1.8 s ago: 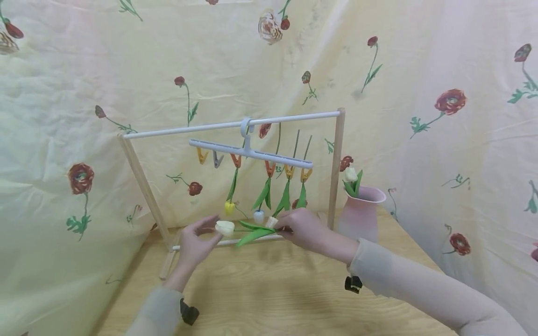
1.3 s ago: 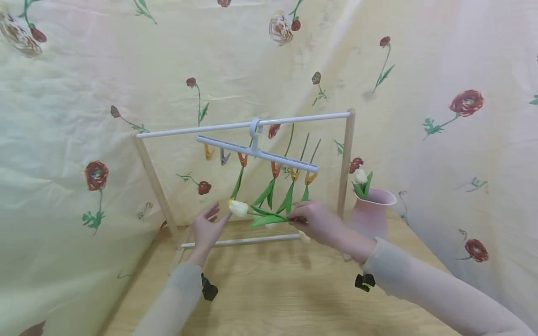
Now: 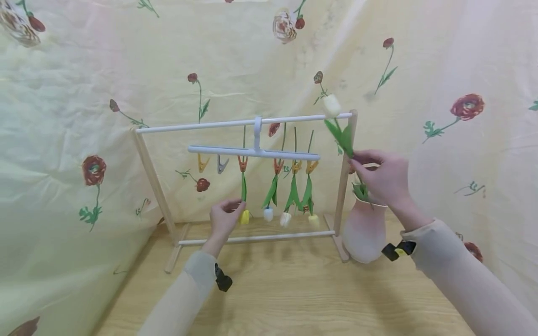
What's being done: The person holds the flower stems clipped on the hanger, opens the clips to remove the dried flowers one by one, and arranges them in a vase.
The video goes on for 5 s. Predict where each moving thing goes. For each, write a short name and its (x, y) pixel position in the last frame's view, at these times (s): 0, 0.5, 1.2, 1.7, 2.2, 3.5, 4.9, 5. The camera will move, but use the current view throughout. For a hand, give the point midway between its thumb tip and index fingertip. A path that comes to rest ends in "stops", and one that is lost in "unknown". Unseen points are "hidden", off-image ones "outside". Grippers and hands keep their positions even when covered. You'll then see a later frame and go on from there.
white tulip: (347, 147) (376, 129) (370, 149) (374, 164) (374, 170) (372, 189) hidden hidden
right hand: (360, 158) (383, 135) (379, 152) (382, 169) (384, 177) (385, 180) (336, 155) (333, 155)

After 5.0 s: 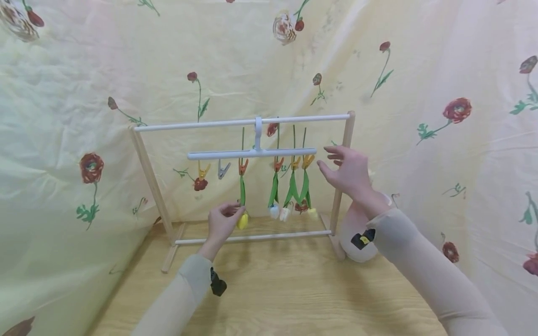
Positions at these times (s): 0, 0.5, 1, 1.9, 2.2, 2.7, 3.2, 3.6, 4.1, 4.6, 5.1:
bright yellow tulip: (242, 183) (242, 183) (243, 183) (244, 184) (244, 185) (246, 186) (246, 190) (244, 203) (237, 225) (249, 273) (266, 272)
left hand: (252, 207) (252, 208) (252, 208) (252, 209) (254, 210) (257, 211) (257, 212) (251, 231) (233, 260) (234, 288) (247, 280)
right hand: (331, 155) (303, 157) (270, 170) (253, 171) (252, 169) (253, 166) (254, 167) (253, 168) (255, 169) (257, 169) (260, 171)

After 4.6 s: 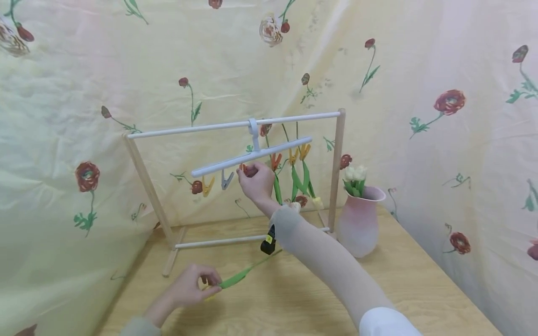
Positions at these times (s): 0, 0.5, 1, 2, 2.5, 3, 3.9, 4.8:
bright yellow tulip: (245, 273) (262, 271) (265, 267) (261, 258) (262, 257) (263, 259) (255, 259) (278, 204)
left hand: (231, 287) (243, 279) (245, 275) (243, 266) (244, 265) (245, 266) (245, 262) (246, 217)
right hand: (250, 170) (252, 171) (251, 175) (273, 245) (277, 256) (279, 261) (279, 257) (311, 205)

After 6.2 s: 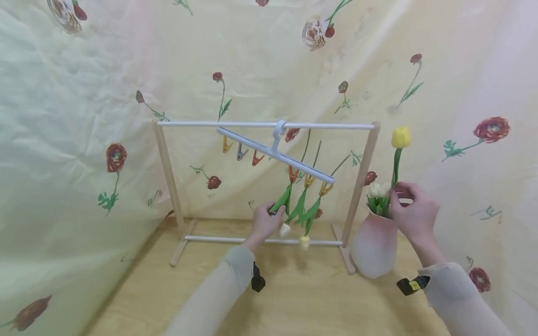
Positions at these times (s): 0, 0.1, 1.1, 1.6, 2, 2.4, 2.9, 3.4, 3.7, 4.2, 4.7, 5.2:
bright yellow tulip: (394, 185) (394, 188) (397, 198) stops
pale blue tulip: (289, 189) (291, 189) (290, 191) (292, 190) (293, 190) (293, 191) (292, 192) (293, 194) (294, 197) (294, 198) (291, 199) (267, 219)
left hand: (294, 208) (294, 210) (292, 211) (294, 211) (297, 212) (297, 212) (296, 213) (299, 214) (302, 217) (303, 218) (295, 222) (265, 239)
right hand: (403, 188) (403, 193) (408, 194) (390, 181) (359, 180) (325, 190) (308, 189) (305, 179) stops

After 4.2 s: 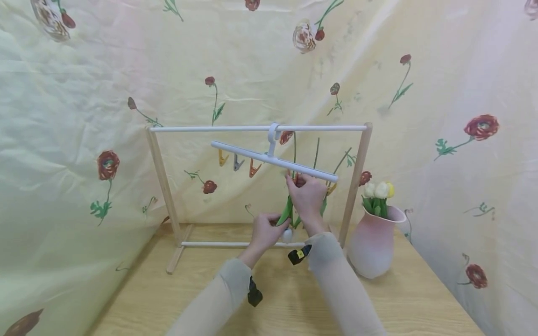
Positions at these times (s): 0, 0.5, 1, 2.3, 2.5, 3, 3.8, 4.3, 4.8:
pale blue tulip: (289, 200) (286, 201) (262, 222) (239, 260) (241, 256) (247, 252) (263, 248) (272, 242) (275, 246)
left hand: (299, 220) (290, 224) (262, 242) (225, 266) (227, 264) (231, 259) (247, 255) (254, 248) (258, 252)
right hand: (298, 179) (299, 179) (299, 181) (300, 181) (301, 181) (304, 182) (290, 233) (294, 245) (299, 250)

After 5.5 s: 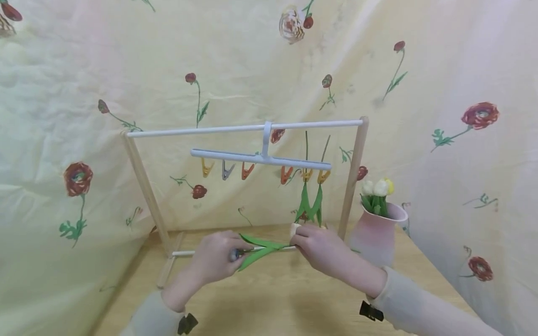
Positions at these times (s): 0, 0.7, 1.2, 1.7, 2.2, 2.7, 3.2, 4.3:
pale blue tulip: (279, 247) (289, 231) (327, 179) (377, 144) (387, 156) (388, 166) (390, 177) (388, 186)
left hand: (259, 254) (255, 248) (260, 238) (271, 230) (284, 218) (293, 215) (301, 215) (308, 218)
right hand: (302, 245) (316, 230) (352, 187) (391, 152) (396, 159) (398, 173) (400, 182) (398, 194)

